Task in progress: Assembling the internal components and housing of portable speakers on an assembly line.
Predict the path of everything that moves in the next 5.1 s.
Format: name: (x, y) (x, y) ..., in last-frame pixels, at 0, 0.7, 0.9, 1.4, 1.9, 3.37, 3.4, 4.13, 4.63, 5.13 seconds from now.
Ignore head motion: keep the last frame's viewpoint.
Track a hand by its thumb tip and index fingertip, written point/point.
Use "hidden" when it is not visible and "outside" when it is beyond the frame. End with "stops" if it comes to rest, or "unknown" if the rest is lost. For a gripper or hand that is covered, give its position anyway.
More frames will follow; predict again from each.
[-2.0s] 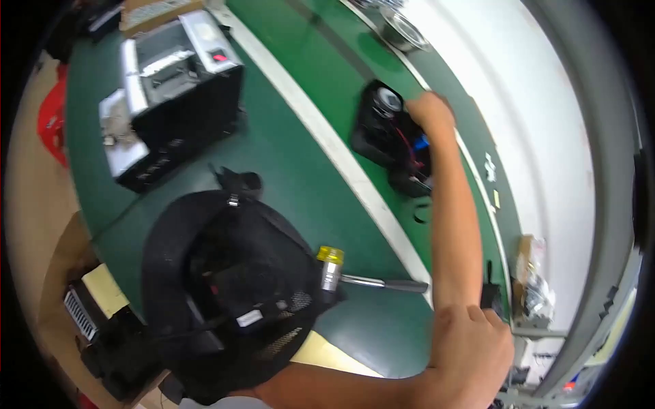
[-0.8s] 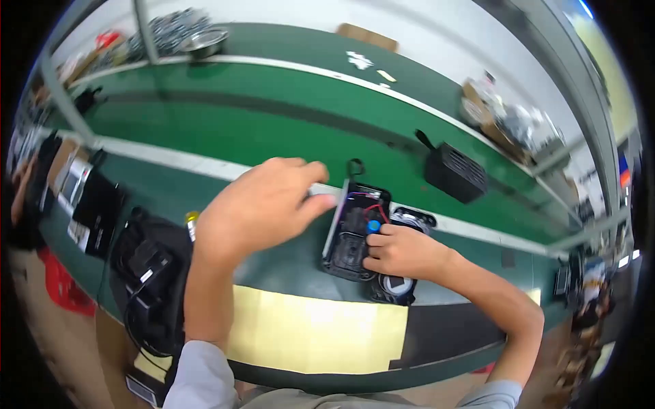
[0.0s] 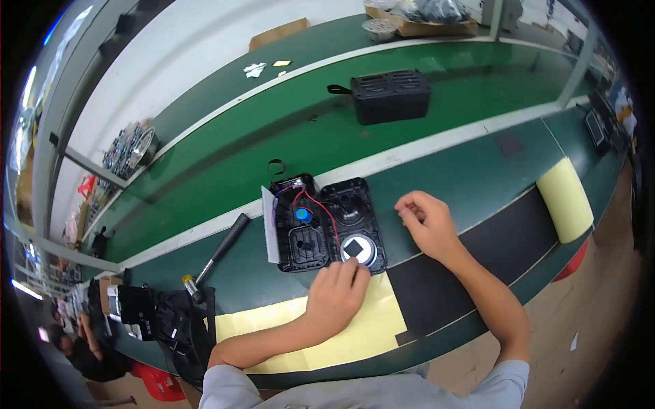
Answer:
black portable speaker with solar panel: (325, 227) (303, 220) (296, 212) (304, 214) (332, 214) (297, 235) (298, 234) (298, 236) (297, 237) (288, 239)
left hand: (360, 285)/(359, 274) (316, 235)/(309, 226) (285, 239)/(268, 228) (323, 216)/(319, 199) (329, 225)/(338, 209) (297, 224)/(294, 212) (298, 223)/(295, 212) (302, 222)/(296, 212) (296, 218)/(293, 206) (293, 218)/(291, 216)
right hand: (406, 212)/(403, 210) (373, 195)/(353, 188) (378, 180)/(367, 162) (376, 201)/(366, 172) (404, 194)/(381, 193) (352, 239)/(328, 190) (352, 240)/(328, 190) (357, 245)/(329, 199) (354, 264)/(330, 204) (340, 263)/(317, 205)

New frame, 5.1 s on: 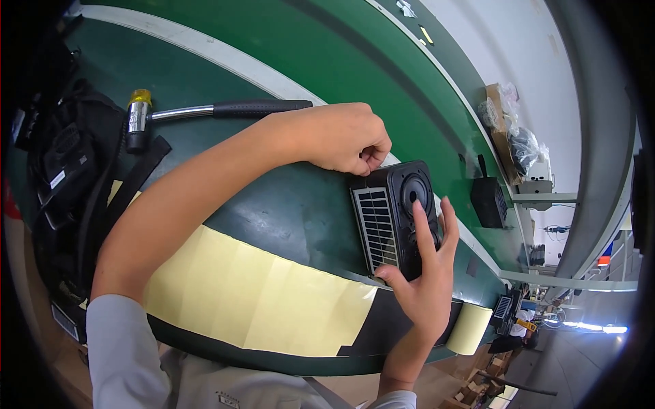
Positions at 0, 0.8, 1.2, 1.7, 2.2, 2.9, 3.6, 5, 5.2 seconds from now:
black portable speaker with solar panel: (396, 220) (385, 226) (382, 211) (375, 213) (416, 194) (446, 130) (495, 187) stops
left hand: (359, 171)/(358, 167) (410, 164)/(375, 165) (400, 146)/(384, 137) (408, 149)/(371, 153) (431, 128)/(400, 125) (418, 35)/(394, 37) (489, 126)/(484, 129) outside/(441, 391) outside/(445, 389)
right hand: (372, 262)/(415, 203) (416, 254)/(436, 229) (446, 231)/(452, 211) (402, 200)/(411, 192) (416, 192)/(433, 158) (412, 154)/(439, 120) (334, 350)/(333, 339) (462, 265)/(483, 270) (462, 266)/(482, 270)

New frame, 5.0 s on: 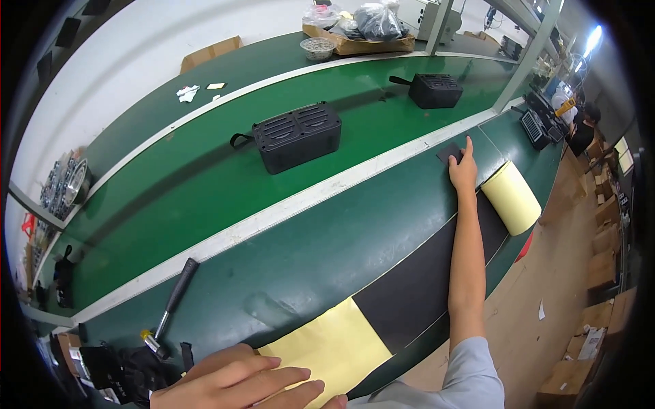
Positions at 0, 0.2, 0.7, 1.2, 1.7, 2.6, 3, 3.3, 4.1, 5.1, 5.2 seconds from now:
small black square foam pad: hidden hidden hidden (465, 132) (463, 132) (474, 132) (479, 132) (476, 131) (481, 131) (480, 142) (479, 142)
left hand: outside/(335, 404) outside/(337, 403) outside/(339, 399) outside/(315, 397) outside/(304, 394) outside outside outside (315, 367)/(275, 349) (317, 317)/(283, 310) (316, 316)/(284, 307)
right hand: (451, 158)/(470, 137) (451, 159)/(469, 137) (451, 158)/(470, 137) (451, 156)/(469, 134) (451, 157)/(465, 134) (464, 146)/(473, 132) (468, 143)/(478, 130) (467, 143)/(477, 131) (470, 142)/(480, 129) (474, 136)/(480, 140) (472, 135)/(478, 139)

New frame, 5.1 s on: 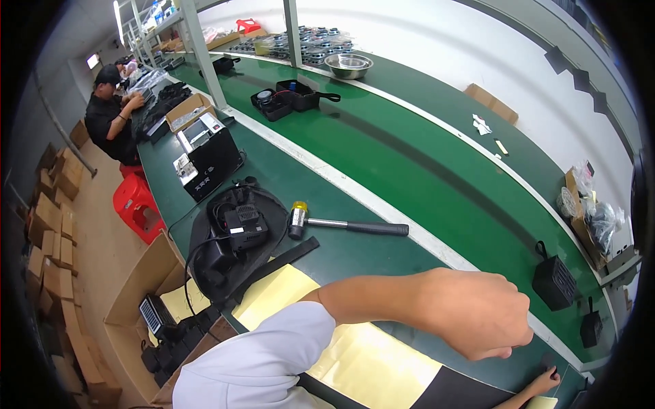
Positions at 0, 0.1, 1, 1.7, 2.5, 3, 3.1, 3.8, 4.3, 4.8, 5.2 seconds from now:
black portable speaker with solar panel: (285, 99) (285, 99) (285, 99) (285, 99) (285, 99) (285, 99) (285, 99) (314, 113) (314, 116) (322, 119) (340, 127)
left hand: (498, 353)/(488, 333) (495, 352)/(488, 332) (492, 352)/(482, 330) (496, 350)/(485, 332) (504, 329)/(490, 312) (517, 270)/(514, 266) (506, 150)/(505, 158) (298, 103)/(308, 100) (293, 120)/(299, 110) (305, 119)/(311, 111) (320, 116)/(321, 114)
right hand: (557, 365)/(555, 372) (557, 363)/(555, 371) (557, 361)/(554, 371) (557, 362)/(556, 372) (559, 363)/(563, 372) (554, 361)/(557, 366) (562, 372)/(566, 380) (553, 372)/(559, 376) (555, 371)/(561, 374) (552, 374)/(557, 377) (548, 367)/(553, 371)

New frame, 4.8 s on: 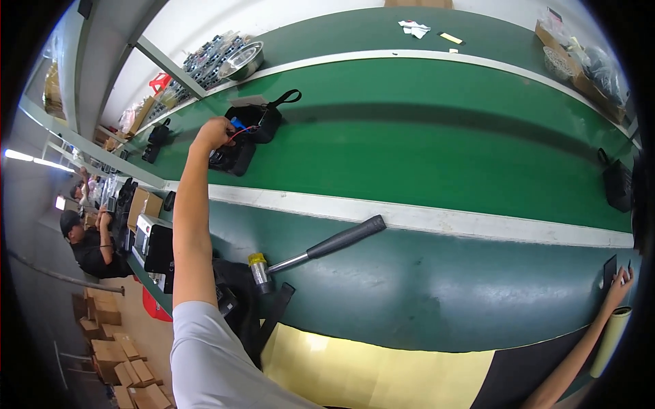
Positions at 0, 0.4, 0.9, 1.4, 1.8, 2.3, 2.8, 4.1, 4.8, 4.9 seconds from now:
black portable speaker with solar panel: (244, 135) (250, 141) (421, 287) (464, 293) (463, 290) (469, 294) (487, 282) (523, 310) (500, 297) (498, 299)
small black square foam pad: hidden (624, 261) (622, 260) hidden (472, 348) (468, 342) (507, 300) (526, 325) hidden hidden
left hand: (232, 144)/(232, 132) (230, 141)/(231, 137) (409, 291)/(391, 282) (467, 299)/(442, 294) (453, 309)/(449, 297) (453, 310)/(455, 305) (484, 282)/(461, 285) (479, 270)/(492, 255) (450, 289)/(456, 267) (447, 283)/(453, 268)

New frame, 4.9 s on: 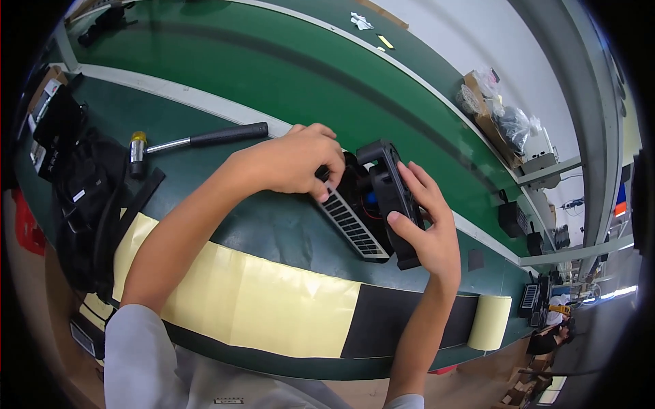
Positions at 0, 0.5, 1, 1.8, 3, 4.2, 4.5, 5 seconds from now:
left hand: (317, 200)/(324, 186) (324, 183)/(331, 176) (329, 180)/(328, 168) (334, 178)/(329, 165) (325, 164)/(328, 158) (328, 162)/(325, 160) stops
right hand: (390, 218)/(401, 166) (377, 212)/(390, 166) (369, 212)/(381, 165) (369, 209)/(380, 164) (362, 221)/(372, 173) (366, 213)/(373, 175) (367, 211)/(373, 176) (361, 210)/(370, 175)

